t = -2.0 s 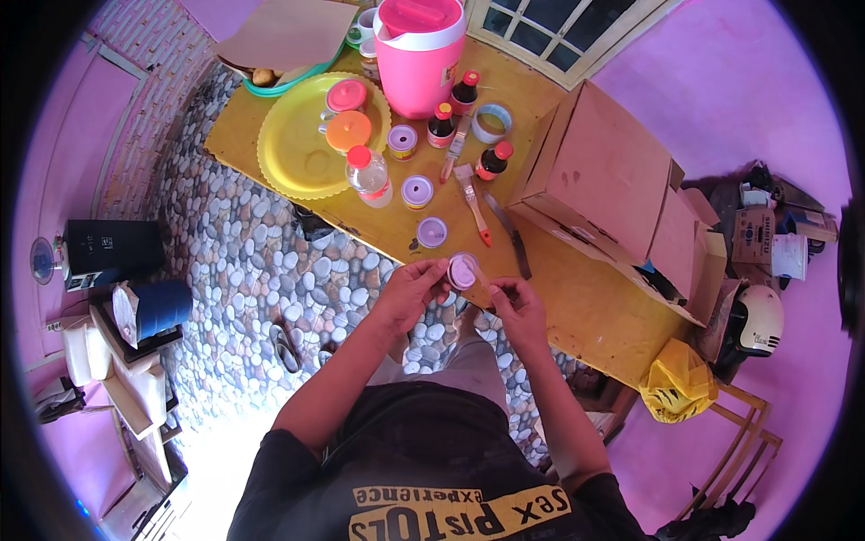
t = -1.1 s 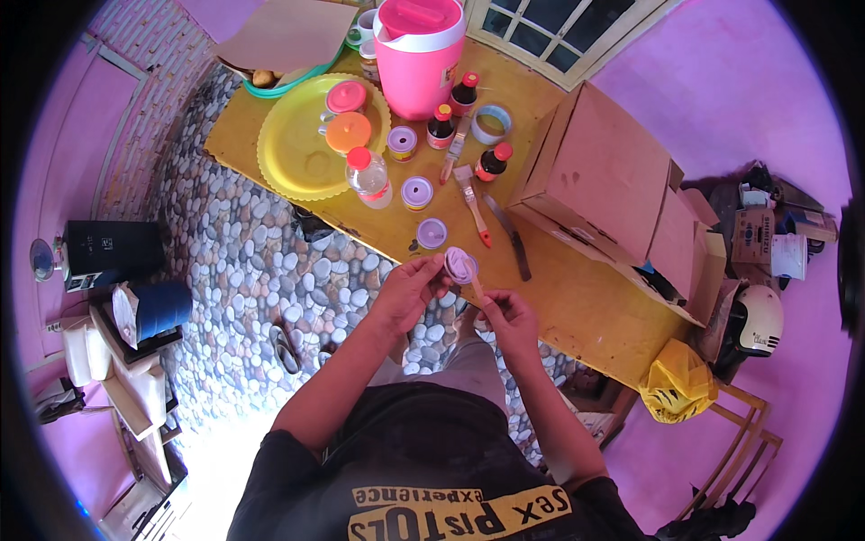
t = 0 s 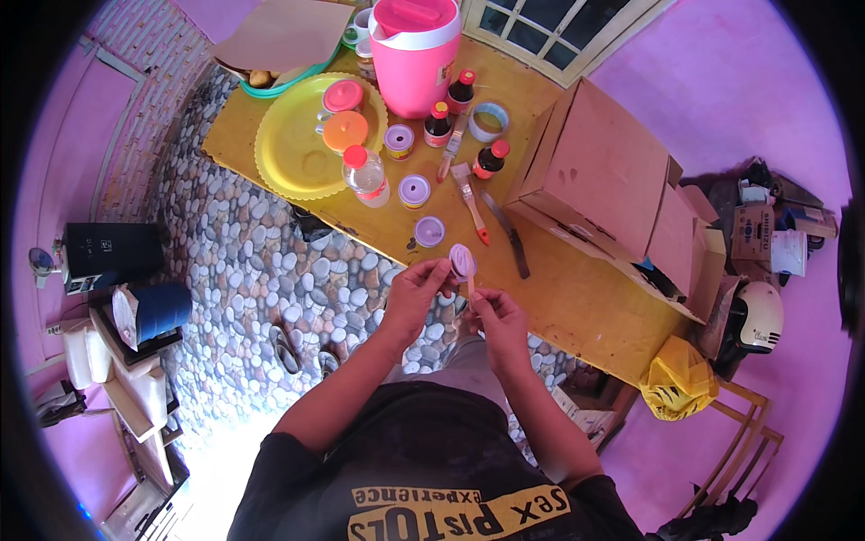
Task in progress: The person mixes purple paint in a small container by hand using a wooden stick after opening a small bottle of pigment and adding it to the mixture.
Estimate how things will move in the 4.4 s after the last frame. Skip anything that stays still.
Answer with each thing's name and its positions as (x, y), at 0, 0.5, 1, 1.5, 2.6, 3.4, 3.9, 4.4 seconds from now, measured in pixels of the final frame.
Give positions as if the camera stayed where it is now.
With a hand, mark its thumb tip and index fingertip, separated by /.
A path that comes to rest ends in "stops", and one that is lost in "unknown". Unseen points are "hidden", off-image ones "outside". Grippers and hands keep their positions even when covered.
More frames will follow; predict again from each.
small cup of pale purple paint: (459, 264) (460, 261) (444, 253) (421, 254) (385, 251) (382, 241) stops
wooden stirring stick: (470, 280) (470, 277) (488, 269) (474, 279) (477, 273) stops
left hand: (446, 264)/(455, 266) (443, 263)/(454, 267) (427, 255)/(438, 259) (402, 254)/(414, 253) (368, 254)/(379, 252) (371, 243)/(379, 243) (353, 247)/(379, 249) (353, 251)/(380, 254)
right hand: (476, 294)/(474, 294) (479, 291)/(478, 290) (498, 289)/(494, 288) (485, 285)/(488, 288) (488, 268)/(498, 266) (507, 275)/(509, 277) (504, 233)/(511, 227) (488, 162)/(499, 140)

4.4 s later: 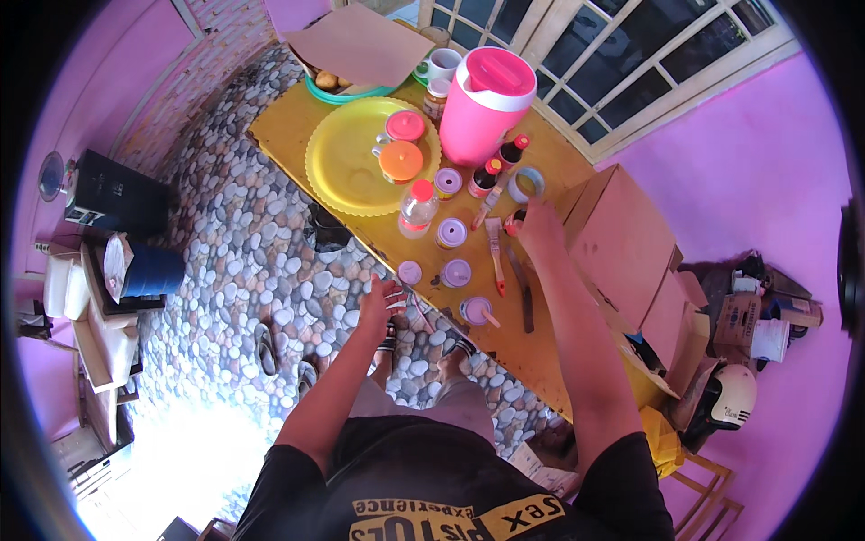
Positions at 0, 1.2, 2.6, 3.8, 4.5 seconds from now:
dark pigment bottle with red label: (515, 223) (506, 309) (424, 351) (423, 341) (462, 391)
red bottle cap: (520, 216) (547, 303) (445, 383) (552, 329) hidden
left hand: (374, 272)/(395, 282) (509, 333)/(501, 282) (454, 391)/(459, 315) (451, 375)/(439, 323) (493, 405)/(475, 373)
right hand: (519, 221)/(533, 204) (553, 272)/(548, 307) (473, 393)/(455, 335) (542, 328)/(550, 319) (523, 416)/(541, 409)

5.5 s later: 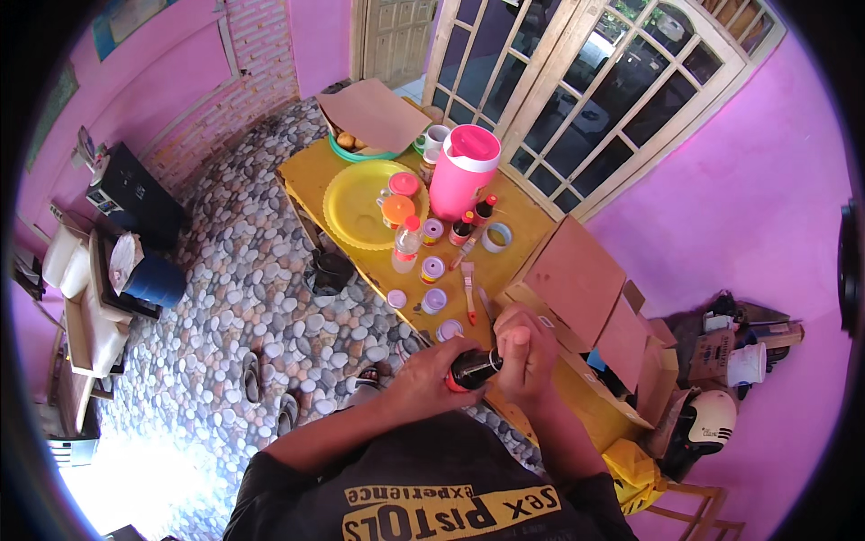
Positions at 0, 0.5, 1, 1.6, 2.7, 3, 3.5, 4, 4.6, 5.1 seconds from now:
dark pigment bottle with red label: (472, 369) (476, 364) (481, 365) (477, 308) (485, 329) (494, 329) (503, 336) (500, 341) (510, 351) (513, 351)
left hand: (485, 390)/(477, 346) (486, 391)/(481, 343) (487, 391)/(484, 342) (499, 342)/(491, 285) (501, 360)/(495, 308) (505, 362)/(501, 310) (514, 356)/(505, 310) (510, 362)/(499, 317) (519, 382)/(522, 333) (519, 385)/(528, 336)
right hand: (514, 324)/(503, 342) (515, 325)/(505, 339) (516, 329)/(509, 343) (516, 251)/(509, 266) (552, 292)/(529, 308) (574, 273)/(553, 302) (563, 277)/(546, 306) (550, 289)/(538, 315) (574, 325)/(549, 334) (568, 329)/(554, 341)

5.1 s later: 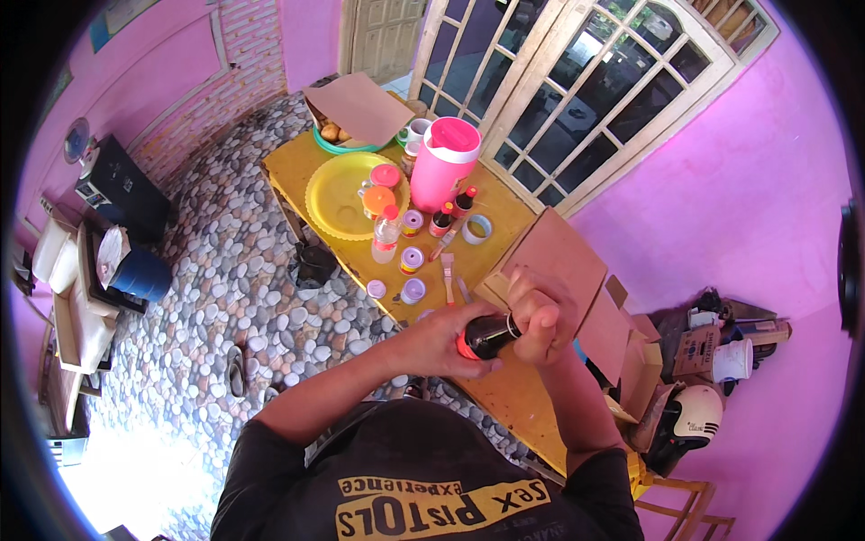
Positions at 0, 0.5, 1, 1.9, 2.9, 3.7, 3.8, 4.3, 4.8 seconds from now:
dark pigment bottle with red label: (487, 337) (492, 325) (503, 332) (501, 350) (508, 345) (512, 348) (512, 345) (440, 337) (414, 364)
small translucent bottle plug: hidden hidden hidden hidden hidden hidden (552, 328) (498, 356) (494, 344)
left hand: (494, 371)/(502, 323) (499, 352)/(496, 306) (510, 360)/(500, 307) (503, 371)/(502, 325) (511, 366)/(506, 320) (513, 373)/(509, 332) (513, 368)/(508, 329) (455, 359)/(443, 314) (431, 378)/(412, 343)
right hand: (537, 310)/(526, 325) (545, 271)/(539, 299) (545, 282)/(538, 297) (546, 311)/(534, 329) (556, 309)/(539, 323) (566, 307)/(548, 323) (591, 298)/(561, 323) (511, 331)/(499, 351) (482, 334)/(490, 331)

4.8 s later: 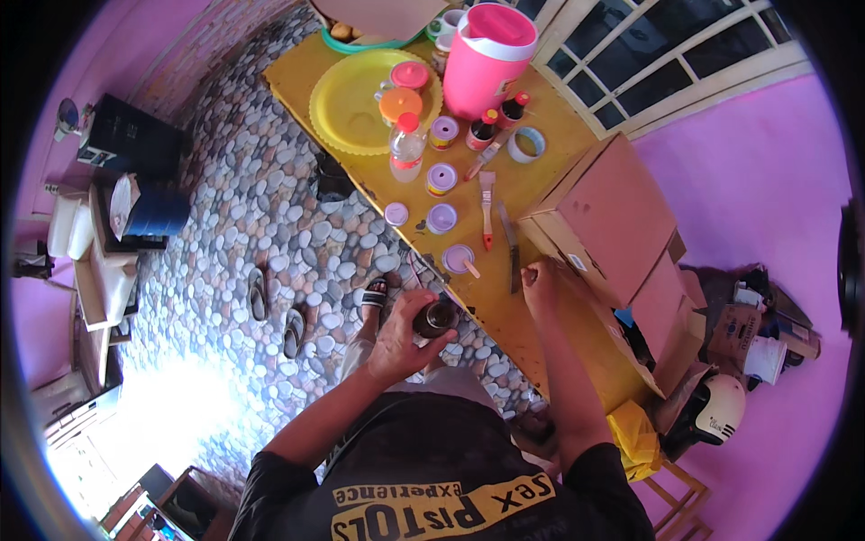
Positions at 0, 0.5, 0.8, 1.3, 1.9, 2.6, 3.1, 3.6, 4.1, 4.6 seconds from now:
dark pigment bottle with red label: (434, 319) (453, 311) (450, 304) (446, 293) stops
left hand: (454, 336)/(432, 296) (469, 327)/(450, 292) (461, 320)/(443, 289) (455, 313)/(439, 281) stops
right hand: (522, 269)/(531, 266) (484, 330)/(494, 307) (445, 317)/(460, 294) (440, 306)/(454, 289) (439, 303)/(452, 287) (440, 302)/(451, 290) stops

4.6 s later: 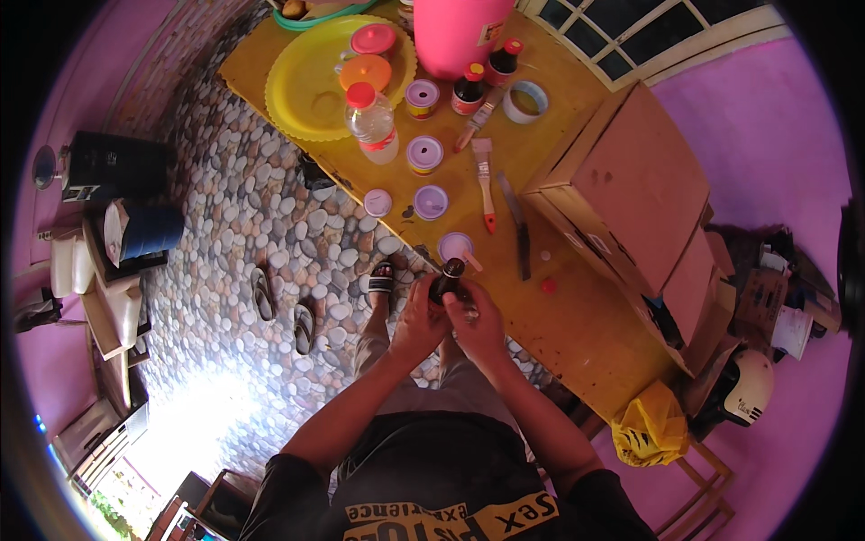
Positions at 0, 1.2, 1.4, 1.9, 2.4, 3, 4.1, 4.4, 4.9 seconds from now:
wooden stirring stick: (472, 261) (466, 250) (469, 254) (466, 253) stops
dark pigment bottle with red label: (446, 284) (478, 317) (484, 316) (497, 309) (507, 303) (514, 297) (523, 291) stops
left hand: (455, 306)/(435, 273) (489, 330)/(479, 297) (493, 328)/(487, 294) (498, 322)/(496, 286) (505, 316)/(503, 281) (511, 309)/(509, 276) (520, 305)/(508, 272) stops
right hand: (446, 298)/(455, 282) (476, 252)/(480, 247) (478, 256)/(479, 249) (477, 256)/(476, 248) (478, 254)/(478, 248) (480, 253)/(479, 248) (481, 253)/(481, 246) (471, 251)/(474, 247) (471, 251)/(475, 246)

